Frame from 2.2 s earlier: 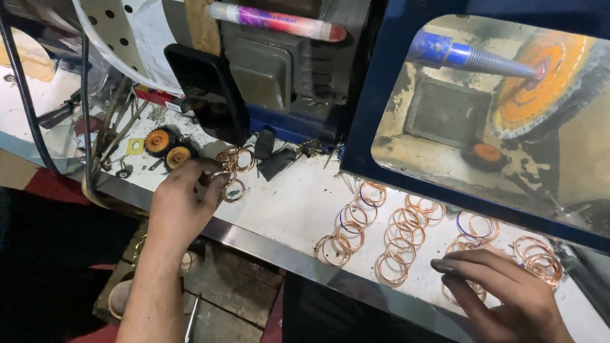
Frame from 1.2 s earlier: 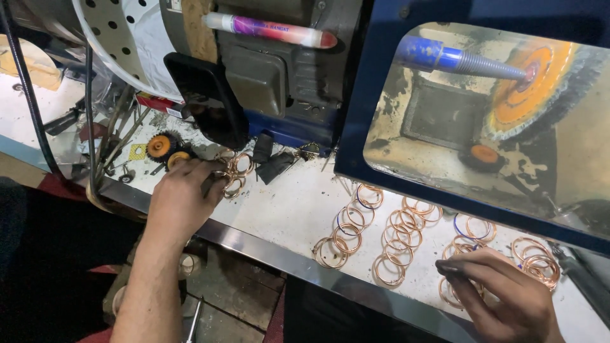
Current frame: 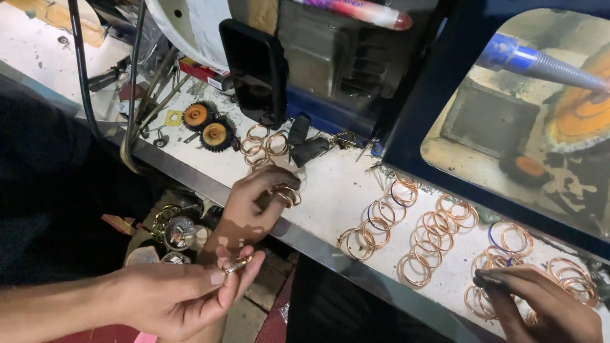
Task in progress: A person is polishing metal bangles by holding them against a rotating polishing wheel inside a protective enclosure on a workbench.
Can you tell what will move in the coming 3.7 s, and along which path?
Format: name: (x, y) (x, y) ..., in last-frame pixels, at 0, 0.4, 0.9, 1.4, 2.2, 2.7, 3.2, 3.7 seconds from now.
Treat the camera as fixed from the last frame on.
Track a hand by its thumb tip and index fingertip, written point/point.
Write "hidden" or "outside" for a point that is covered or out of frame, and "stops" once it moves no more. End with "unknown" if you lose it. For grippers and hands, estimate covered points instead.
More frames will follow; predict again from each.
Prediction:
rose-gold bangle: (285, 195) (301, 220) (303, 212) stops
rose-gold bangle: (262, 167) (262, 167) (262, 167) (263, 165) (302, 219) (297, 213) stops
rose-gold bangle: (253, 150) (253, 150) (253, 150) (253, 150) (253, 150) (255, 144) (263, 157) (319, 184)
left hand: (281, 192)/(297, 184) (305, 213)/(322, 207) (253, 183)/(257, 162) (257, 181)/(257, 167) (302, 210)/(308, 195) (259, 163)/(260, 147) (262, 176)/(261, 169) (276, 169)/(280, 147)

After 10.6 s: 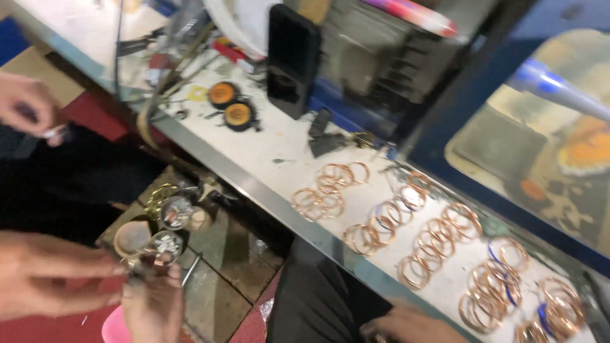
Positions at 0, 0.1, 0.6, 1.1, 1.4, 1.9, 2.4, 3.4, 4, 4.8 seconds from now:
pair of patterned gold bangles: (148, 262) (211, 270) (483, 285) (466, 294) (468, 296) (470, 289) (463, 283) (459, 284) stops
patterned gold bangle: hidden hidden (483, 298) (467, 304) (472, 304) (473, 300) (469, 286) (473, 283) (492, 279) (522, 289)
left hand: (143, 274)/(147, 256) (214, 290)/(222, 257) (485, 309)/(482, 257) (487, 313)/(484, 264) (479, 315)/(479, 270) (477, 323)/(473, 264) (473, 318)/(464, 260) (474, 320)/(460, 263) (473, 314)/(457, 262) (469, 313)/(457, 260)
right hand: outside/(373, 327) (404, 339)/(390, 319) (482, 327)/(513, 283) (474, 329)/(495, 295) (476, 331)/(499, 295) (481, 328)/(504, 291) (485, 317)/(473, 307) (484, 312)/(475, 302) (480, 303)/(481, 295) (479, 312)/(479, 304)

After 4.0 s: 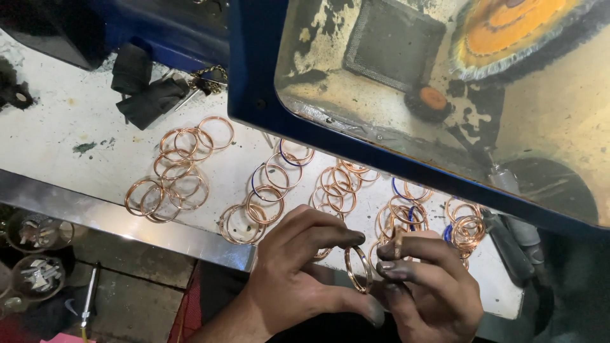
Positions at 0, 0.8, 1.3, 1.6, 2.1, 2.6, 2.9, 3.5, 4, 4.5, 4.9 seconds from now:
patterned gold bangle: (397, 246) (430, 251) (432, 251) (430, 250) (433, 250) (439, 253) (442, 253) (440, 253) (444, 249) stops
left hand: (378, 305)/(354, 240) (373, 306)/(354, 239) (375, 303)/(355, 239) (375, 295)/(357, 238) (372, 295)/(355, 237) (375, 289)/(357, 238) (375, 291)/(357, 236) (373, 284)/(359, 233) (372, 288)/(357, 232) (376, 291)/(357, 233) (377, 294)/(357, 233)
right hand: (385, 283)/(387, 270) (386, 292)/(386, 281) (382, 289)/(382, 285) (380, 286)/(377, 285) (382, 284)/(379, 283) (384, 287)/(382, 283) (391, 303)/(383, 283) (380, 291)/(377, 285) (376, 277)/(385, 279) (374, 277)/(385, 280) (393, 270)/(388, 280)

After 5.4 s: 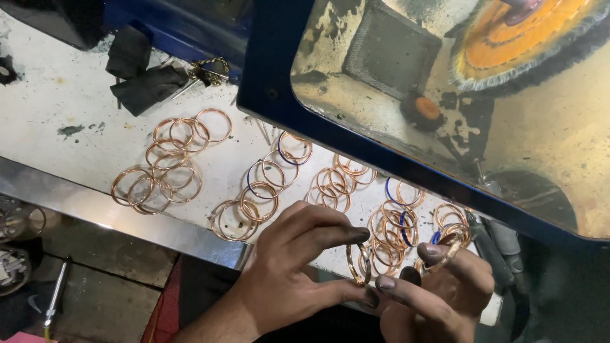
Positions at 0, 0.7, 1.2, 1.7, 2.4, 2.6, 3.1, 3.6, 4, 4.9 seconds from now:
right hand: (396, 276)/(388, 286) (388, 293)/(381, 286) (395, 275)/(382, 283) (394, 278)/(382, 282) (412, 272)/(396, 283) (420, 270)/(406, 281) (416, 272)/(404, 283) (408, 268)/(395, 285) (398, 285)/(388, 282) (396, 279)/(381, 283)

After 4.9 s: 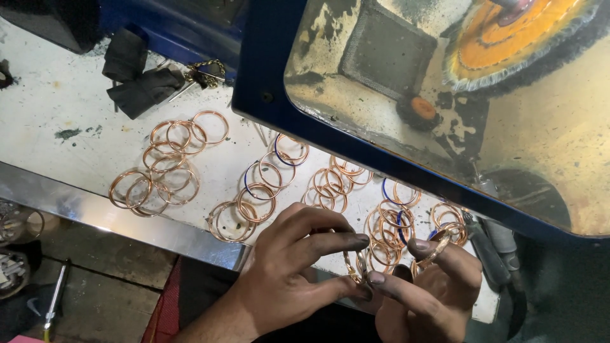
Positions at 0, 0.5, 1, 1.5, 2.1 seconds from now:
pair of patterned gold bangles: (356, 268) (355, 266) (246, 222) (119, 190) (77, 178)
patterned gold bangle: (437, 250) (440, 250) (429, 245) (245, 220) (83, 173)
left hand: (371, 283)/(361, 240) (369, 281)/(361, 238) (274, 247)/(245, 194) (162, 213)/(106, 162) (105, 209)/(62, 145)
right hand: (390, 277)/(376, 281) (396, 270)/(384, 280) (321, 275)/(389, 267) (264, 273)/(246, 252) (115, 179)/(90, 136)

